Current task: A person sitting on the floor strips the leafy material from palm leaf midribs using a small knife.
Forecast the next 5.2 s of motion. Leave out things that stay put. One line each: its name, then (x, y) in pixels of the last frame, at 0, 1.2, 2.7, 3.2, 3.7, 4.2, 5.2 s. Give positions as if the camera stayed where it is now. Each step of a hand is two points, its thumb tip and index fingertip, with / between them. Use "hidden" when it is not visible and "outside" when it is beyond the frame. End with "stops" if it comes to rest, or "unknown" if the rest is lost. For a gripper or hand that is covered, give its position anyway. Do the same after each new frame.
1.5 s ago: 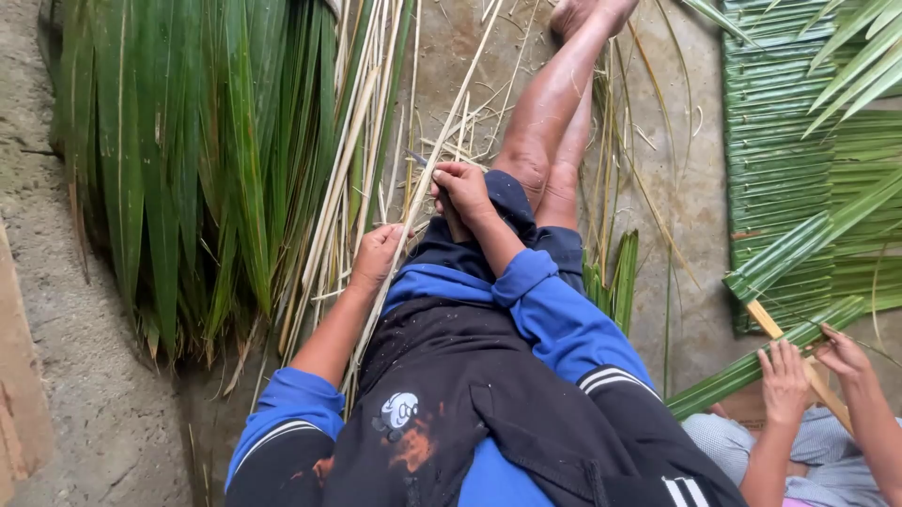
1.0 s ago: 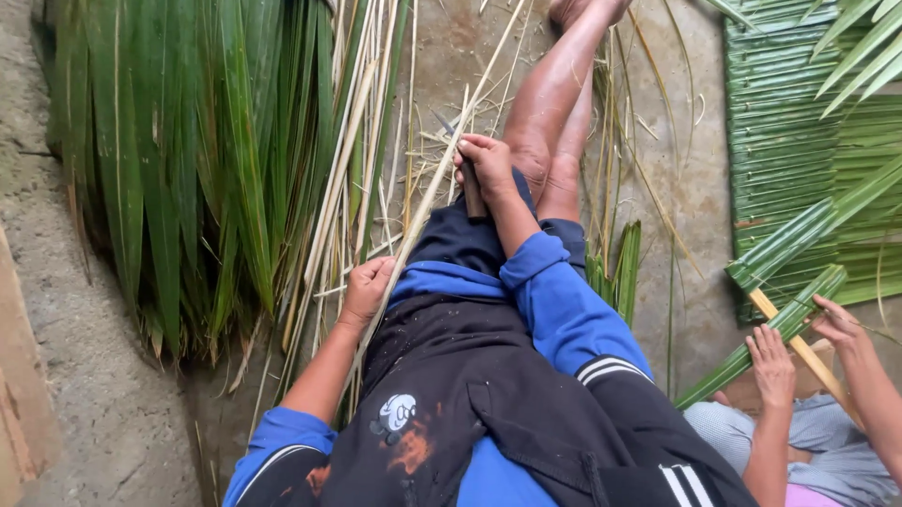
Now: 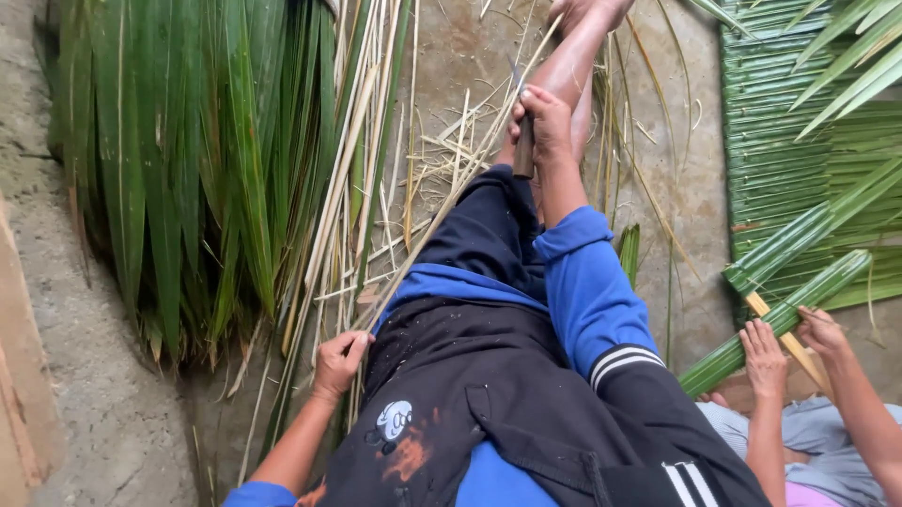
small knife with wooden handle: (524, 127) (497, 161) (500, 165) (510, 175) (545, 161) (510, 172) (505, 180)
long thin palm midrib strip: (434, 225) (478, 161) (477, 157) (475, 161) (467, 172) (466, 159) (479, 169)
left hand: (363, 340)/(370, 339) (479, 147)/(488, 148) (475, 151)/(481, 151) (468, 158)/(483, 164) (464, 177)/(478, 178) (458, 165)/(472, 162) (479, 173)/(483, 166)
right hand: (527, 94)/(523, 86) (492, 146)/(488, 135) (494, 152)/(485, 128) (497, 148)/(492, 138) (540, 120)/(524, 117) (502, 148)/(498, 138) (489, 158)/(486, 157)

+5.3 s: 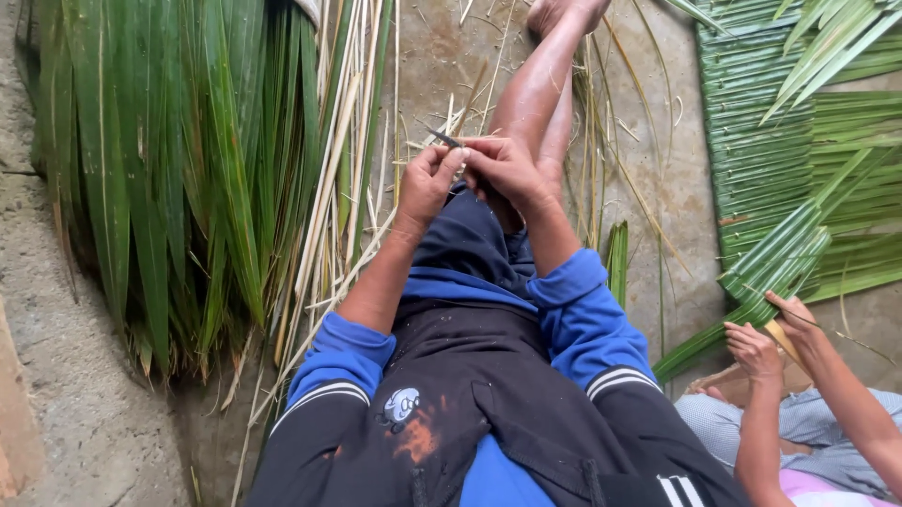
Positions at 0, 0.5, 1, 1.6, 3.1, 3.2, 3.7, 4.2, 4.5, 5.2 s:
small knife with wooden handle: (476, 170) (495, 185) (518, 163) (496, 167) (482, 167) (483, 167) (497, 137) (523, 120) (531, 119) (486, 156)
long thin palm midrib strip: (455, 152) (439, 146) (441, 134) (463, 153) (450, 152) (452, 154) (450, 163) (443, 175) (432, 162) (457, 141)
left hand: (460, 154)/(461, 157) (459, 148)/(448, 153) (439, 136)/(446, 135) (463, 157)/(475, 164) (449, 154)/(464, 168) (449, 158)/(464, 172) (449, 175)/(458, 189) (441, 188)/(447, 204) (428, 172)/(444, 177) (453, 146)/(457, 139)
right hand: (464, 154)/(455, 143) (485, 184)/(481, 159) (513, 148)/(511, 148) (477, 153)/(480, 141) (463, 149)/(458, 141) (463, 150)/(461, 146) (478, 111)/(481, 112) (510, 85)/(506, 82) (523, 83)/(506, 73) (478, 136)/(469, 113)

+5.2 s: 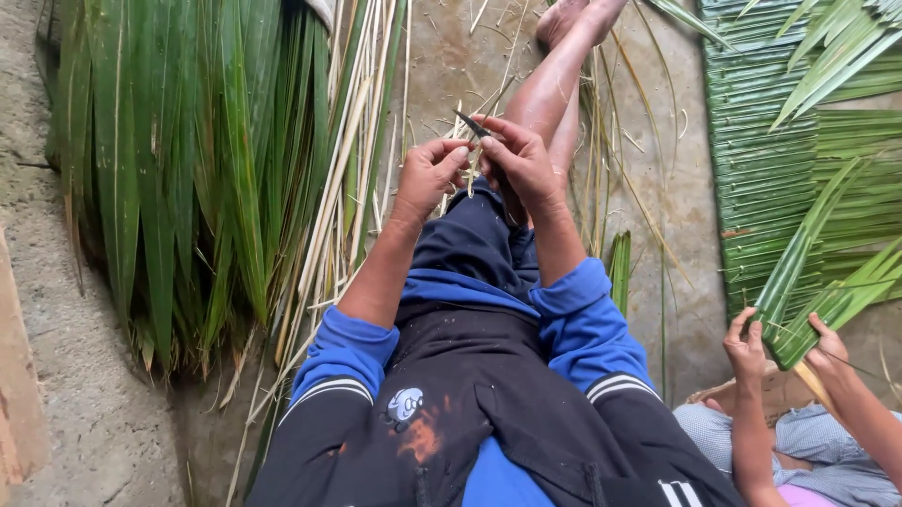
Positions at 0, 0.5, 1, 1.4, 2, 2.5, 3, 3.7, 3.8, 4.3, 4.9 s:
small knife with wooden handle: (495, 161) (500, 171) (522, 167) (507, 167) (521, 164) (513, 168) (516, 171) (514, 175) (516, 175) (532, 169) (512, 168)
long thin palm midrib strip: (467, 145) (473, 152) (476, 154) (475, 152) (464, 146) (478, 163) (479, 162) (481, 164) (482, 164) (476, 165) (475, 161)
left hand: (462, 149)/(466, 143) (471, 157)/(470, 151) (473, 159)/(474, 153) (470, 158)/(471, 153) (460, 149)/(472, 149) (472, 156)/(476, 160) (474, 160)/(475, 162) (473, 164)/(476, 164) stops
right hand: (488, 140)/(479, 118) (485, 155)/(474, 132) (510, 139)/(503, 117) (495, 149)/(485, 130) (515, 142)/(504, 120) (503, 154)/(492, 134) (503, 150)/(494, 137) (504, 159)/(494, 140) (505, 156)/(495, 138) (523, 149)/(515, 115) (496, 152)/(497, 142)

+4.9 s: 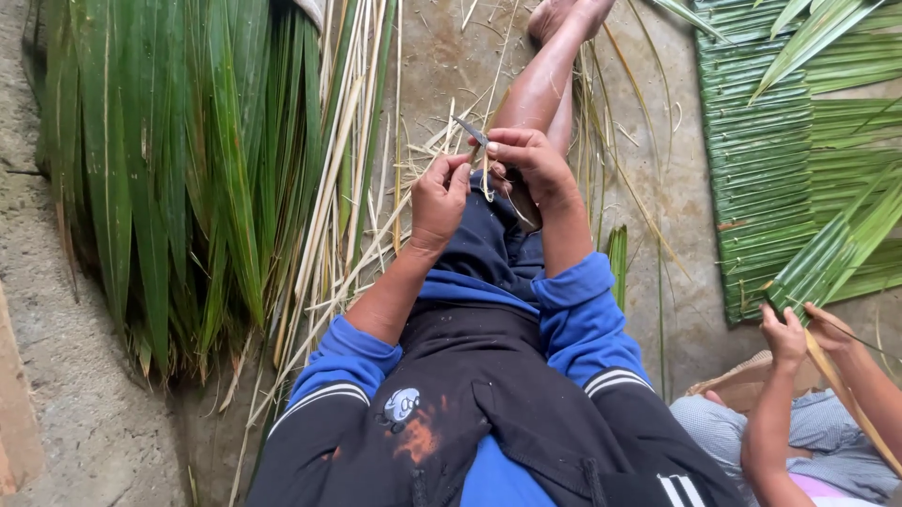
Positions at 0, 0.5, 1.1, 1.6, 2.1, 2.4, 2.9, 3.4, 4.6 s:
small knife with wooden handle: (506, 166) (584, 111) (498, 153) (499, 172) (484, 175) (484, 180) (487, 185) (577, 133) (495, 192)
long thin palm midrib strip: (469, 159) (447, 170) (445, 156) (446, 154) (459, 150) (461, 150) (465, 159) (465, 181) (470, 163)
left hand: (468, 166)/(473, 159) (444, 180)/(450, 179) (438, 167)/(449, 156) (441, 162)/(447, 150) (451, 158)/(461, 154) (460, 159)/(467, 158) (462, 166)/(476, 147) (466, 188)/(473, 197) (473, 170)/(483, 166)
right hand: (490, 150)/(491, 140) (580, 76)/(570, 63) (492, 134)/(488, 128) (497, 141)/(496, 149) (476, 148)/(471, 128) (471, 158)/(465, 140) (473, 166)/(467, 144) (573, 92)/(557, 84) (475, 163)/(468, 155)

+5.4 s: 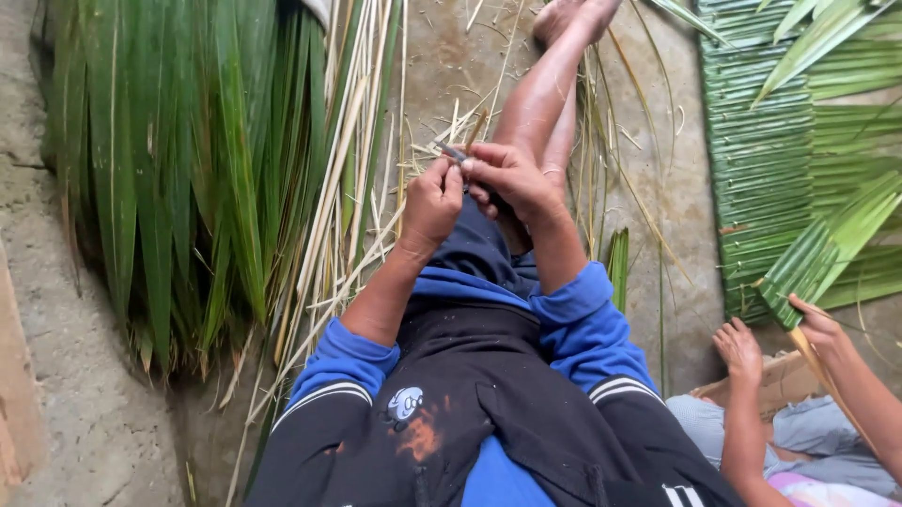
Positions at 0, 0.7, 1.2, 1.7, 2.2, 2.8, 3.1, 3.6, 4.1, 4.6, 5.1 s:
small knife with wooden handle: (488, 187) (486, 193) (482, 186) (549, 144) (501, 171) (487, 153) (486, 149) (485, 150) (472, 189) (483, 198) (480, 196)
long thin palm midrib strip: (459, 162) (453, 169) (448, 170) (442, 174) (436, 163) (443, 164) (444, 164) (447, 161) (437, 160) (446, 175) (445, 175)
left hand: (459, 169)/(468, 168) (455, 175)/(462, 183) (451, 173)/(463, 170) (445, 183)/(454, 196) (431, 173)/(446, 171) (434, 169)/(450, 161) (437, 170)/(450, 160) (439, 167)/(451, 162) (432, 160)/(435, 159) (442, 168)/(445, 164) (442, 169)/(443, 167)
right hand: (466, 165)/(473, 165) (459, 167)/(456, 166) (454, 164)/(465, 172) (536, 105)/(527, 100) (488, 135)/(481, 142) (472, 131)/(472, 122) (467, 128)/(471, 126) (464, 130)/(470, 127) (460, 161)/(446, 128) (464, 170)/(447, 149) (458, 166)/(448, 152)

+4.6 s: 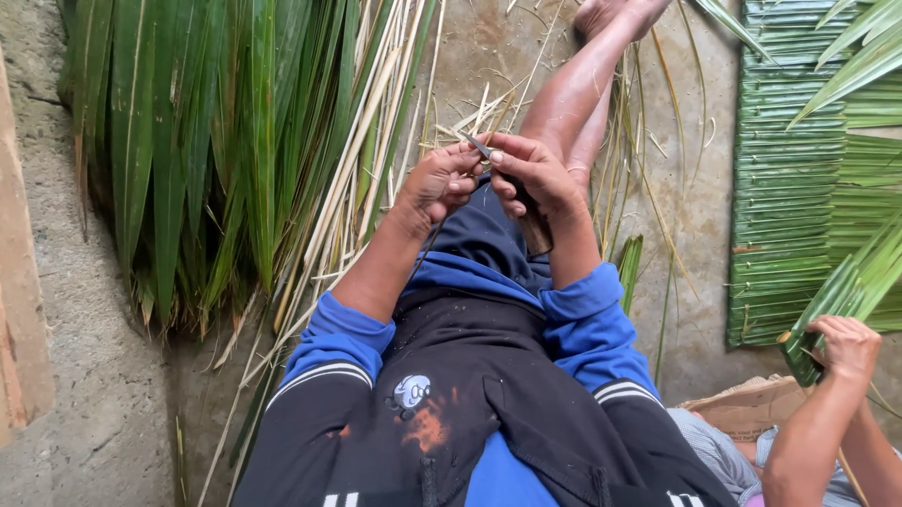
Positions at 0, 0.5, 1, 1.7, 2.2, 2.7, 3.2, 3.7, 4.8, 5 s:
small knife with wooden handle: (513, 187) (511, 184) (509, 188) (505, 187) (577, 164) (519, 193) (530, 190) (528, 196) (539, 191) (587, 153)
long thin palm midrib strip: (479, 158) (479, 158) (476, 163) (475, 165) (463, 161) (483, 166) (491, 165) (491, 161) (497, 164) (494, 176)
left hand: (477, 150)/(480, 146) (477, 151)/(477, 149) (472, 156)/(474, 154) (473, 158)/(475, 162) (457, 158)/(464, 158) (481, 159)/(483, 161) (488, 164)/(488, 169) (490, 160)/(488, 162) (496, 165)/(493, 170) (494, 180)/(492, 185)
right hand: (498, 155)/(484, 131) (493, 151)/(485, 134) (495, 161)/(477, 136) (491, 159)/(478, 143) (571, 108)/(558, 79) (505, 161)/(486, 141) (514, 137)/(503, 150) (516, 163)/(500, 132) (525, 138)/(509, 141) (585, 104)/(567, 82)

